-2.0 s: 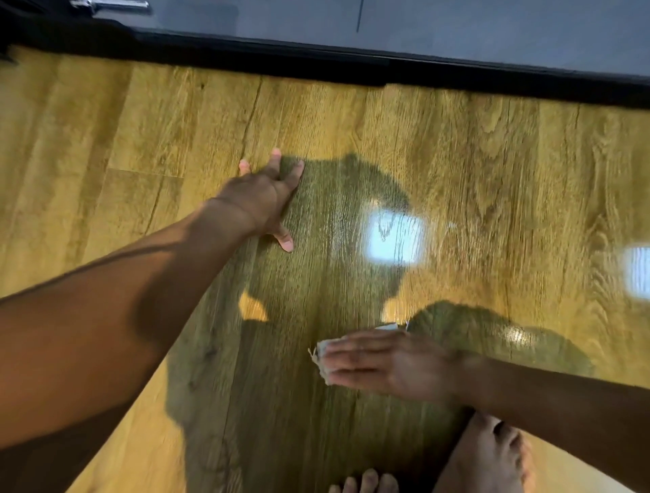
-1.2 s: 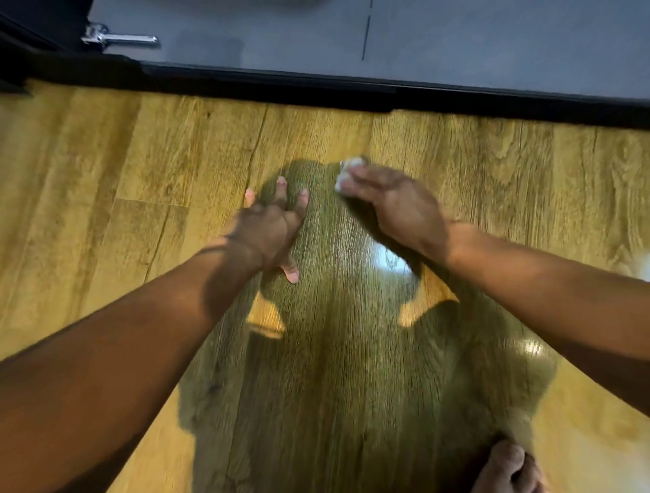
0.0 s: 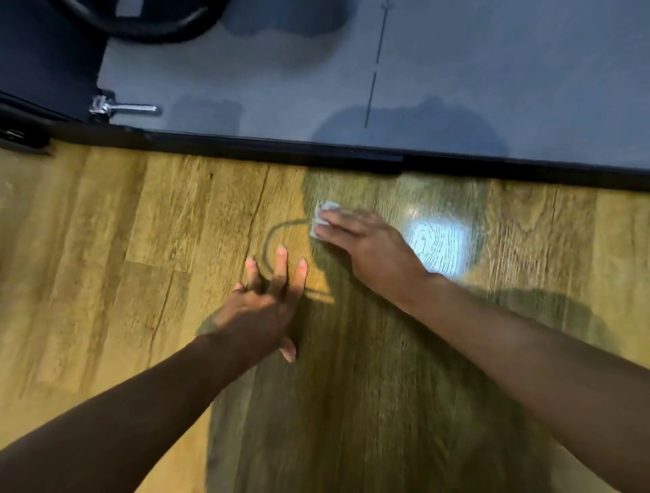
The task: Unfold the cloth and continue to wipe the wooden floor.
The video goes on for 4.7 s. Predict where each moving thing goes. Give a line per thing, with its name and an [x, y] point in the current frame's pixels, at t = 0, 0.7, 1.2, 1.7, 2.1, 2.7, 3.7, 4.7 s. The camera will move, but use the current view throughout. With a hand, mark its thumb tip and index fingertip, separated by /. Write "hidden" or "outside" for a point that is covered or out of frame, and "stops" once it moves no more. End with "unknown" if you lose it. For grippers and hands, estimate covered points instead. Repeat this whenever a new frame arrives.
small white cloth: [324, 219] [307, 314] [282, 341] [255, 327] [250, 277] [277, 189] [228, 295] [155, 453]
left hand: [299, 352]/[302, 258] [262, 359]/[268, 274] [239, 359]/[240, 270] [214, 361]/[204, 270] [213, 360]/[200, 269] [215, 357]/[200, 267] [217, 359]/[199, 266] [149, 372]/[138, 279]
right hand: [350, 246]/[318, 228] [339, 316]/[304, 294] [299, 360]/[274, 342] [290, 358]/[254, 339] [283, 294]/[251, 278] [273, 218]/[260, 201] [253, 330]/[224, 311] [183, 401]/[181, 372]

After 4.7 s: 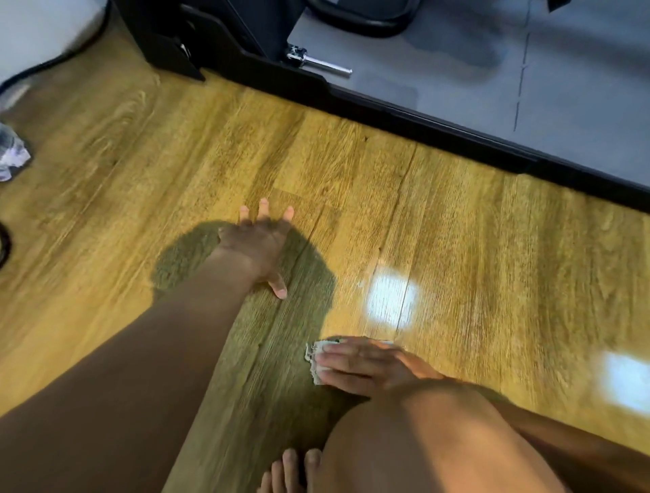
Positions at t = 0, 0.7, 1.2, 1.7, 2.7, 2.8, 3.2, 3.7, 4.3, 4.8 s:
small white cloth: [321, 361] [339, 209] [332, 197] [343, 163] [295, 213] [308, 188] [274, 237] [244, 240] [237, 252] [261, 198]
left hand: [282, 297]/[290, 205] [282, 296]/[289, 206] [283, 296]/[287, 204] [286, 297]/[288, 204] [239, 293]/[236, 205] [235, 293]/[237, 205] [221, 294]/[234, 210] [200, 289]/[199, 200] stops
right hand: [372, 304]/[350, 287] [371, 242]/[338, 204] [354, 232]/[324, 199] [361, 186]/[342, 161] [335, 228]/[295, 209] [342, 216]/[308, 185] [313, 253]/[275, 230] [262, 267]/[244, 237] [286, 270]/[228, 256] [302, 195]/[262, 187]

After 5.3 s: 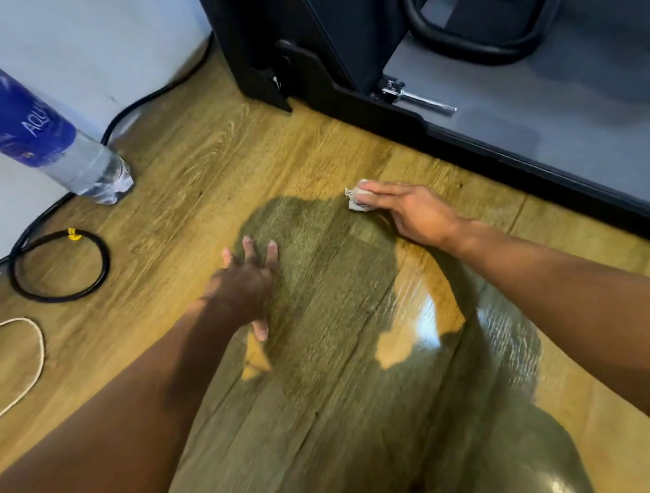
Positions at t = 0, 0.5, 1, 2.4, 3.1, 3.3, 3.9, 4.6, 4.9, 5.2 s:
small white cloth: [361, 196] [323, 223] [296, 255] [243, 304] [295, 192] [270, 229] [329, 149] [231, 239] [233, 207] [198, 274]
left hand: [266, 335]/[273, 239] [270, 338]/[271, 241] [265, 338]/[272, 241] [209, 323]/[220, 228] [212, 320]/[218, 223] [211, 320]/[218, 223] [210, 318]/[217, 221] [208, 316]/[213, 221] [200, 315]/[202, 230] [172, 313]/[180, 228]
right hand: [394, 208]/[360, 194] [359, 235]/[321, 219] [325, 267]/[290, 259] [279, 300]/[245, 291] [331, 227]/[286, 190] [320, 235]/[269, 217] [368, 166]/[332, 138] [259, 264]/[226, 250] [263, 245]/[222, 212] [242, 282]/[198, 268]

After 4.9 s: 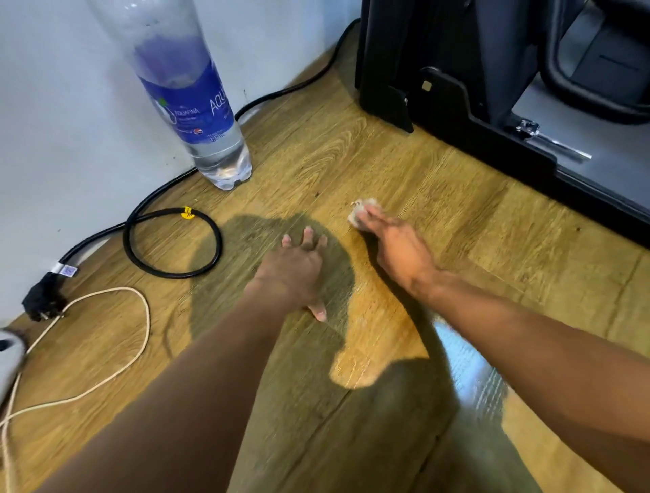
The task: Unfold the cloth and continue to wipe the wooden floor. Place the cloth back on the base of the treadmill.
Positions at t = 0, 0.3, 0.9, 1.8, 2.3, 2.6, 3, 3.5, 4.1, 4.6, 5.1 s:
small white cloth: [363, 213] [320, 273] [380, 177] [364, 141] [312, 179] [271, 239] [240, 292] [291, 269] [450, 232] outside outside
left hand: [313, 315]/[323, 230] [282, 308]/[299, 224] [283, 303]/[307, 212] [290, 291]/[306, 212] [225, 286]/[251, 216] [229, 288]/[245, 217] [231, 282]/[240, 219] [269, 294]/[284, 249] [435, 226]/[436, 220] outside outside
right hand: [385, 255]/[351, 216] [363, 289]/[321, 268] [402, 201]/[385, 171] [380, 162]/[361, 135] [336, 199]/[314, 175] [308, 238]/[279, 220] [283, 311]/[239, 292] [304, 279]/[291, 258] [469, 230]/[466, 222] outside outside

